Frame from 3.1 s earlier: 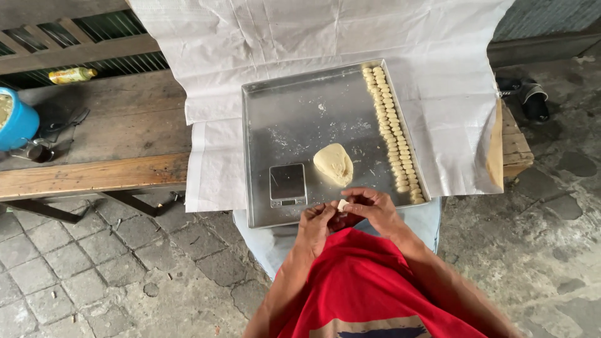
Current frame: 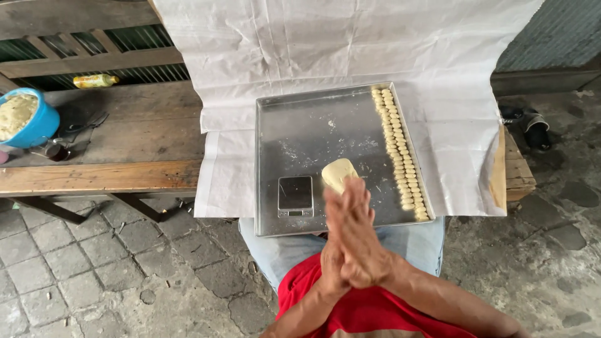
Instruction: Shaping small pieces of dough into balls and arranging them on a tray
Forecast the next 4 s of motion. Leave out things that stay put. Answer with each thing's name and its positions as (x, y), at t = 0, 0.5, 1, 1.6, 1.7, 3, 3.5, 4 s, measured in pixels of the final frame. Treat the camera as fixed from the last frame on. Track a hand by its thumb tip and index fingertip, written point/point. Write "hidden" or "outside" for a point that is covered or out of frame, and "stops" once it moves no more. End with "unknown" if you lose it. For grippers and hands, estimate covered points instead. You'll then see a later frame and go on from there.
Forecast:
small dough piece: hidden hidden hidden (349, 214) (370, 204) hidden hidden hidden
left hand: (317, 215)/(345, 184) (328, 217)/(355, 184) (327, 204)/(355, 182) (314, 196)/(332, 183) (328, 198)/(329, 186) (332, 220)/(334, 214) stops
right hand: (349, 275)/(336, 208) (357, 230)/(348, 179) (357, 204)/(358, 158) (351, 221)/(351, 209) (366, 212)/(369, 200) (415, 207)/(410, 203) (336, 192)/(350, 180) (340, 192)/(346, 184)

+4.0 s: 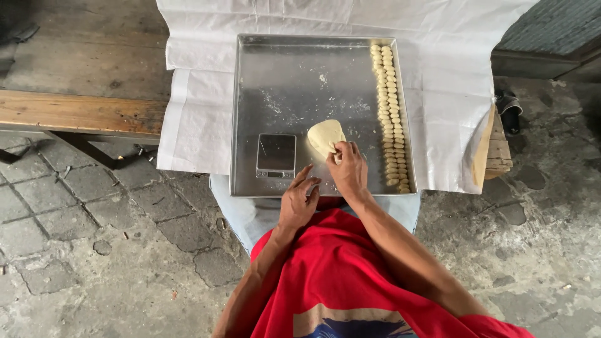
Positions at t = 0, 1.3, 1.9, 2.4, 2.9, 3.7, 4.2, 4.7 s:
small dough piece: hidden hidden (328, 177) (283, 154) (309, 163) (328, 179) stops
left hand: (316, 187)/(320, 181) (322, 193)/(336, 165) (334, 186)/(328, 169) (292, 160)/(281, 144) (309, 164)/(308, 156) (330, 177)/(330, 171) (329, 175)/(330, 173) (335, 182)/(332, 171)
right hand: (328, 156)/(336, 148) (335, 166)/(338, 167) (332, 178)/(330, 173) (342, 175)/(339, 168) (334, 177)/(335, 166) (331, 182)/(332, 174) (328, 182)/(331, 171) (333, 176)/(334, 178)

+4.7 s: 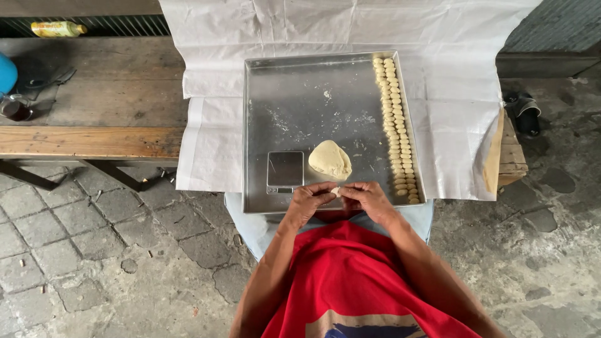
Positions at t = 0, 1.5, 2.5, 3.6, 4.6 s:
small dough piece: (336, 192) hidden hidden hidden (403, 198)
left hand: (339, 196)/(336, 184) (361, 194)/(380, 195) (337, 181)/(361, 171) (308, 175)/(336, 159) (321, 200)/(323, 195)
right hand: (337, 190)/(338, 191) (358, 189)/(356, 153) (360, 199)/(361, 140) (332, 207)/(330, 191) (410, 194)/(407, 193)

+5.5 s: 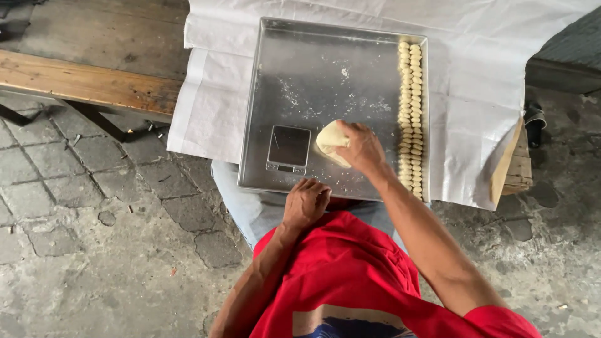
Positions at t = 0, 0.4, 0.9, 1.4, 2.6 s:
left hand: (328, 193)/(328, 192) (328, 194)/(327, 193) (328, 176)/(329, 168) (348, 119)/(350, 121) (367, 82)/(359, 85)
right hand: (336, 151)/(336, 125) (340, 157)/(343, 132) (337, 149)/(343, 120) (358, 118)/(354, 119) (367, 82)/(364, 99)

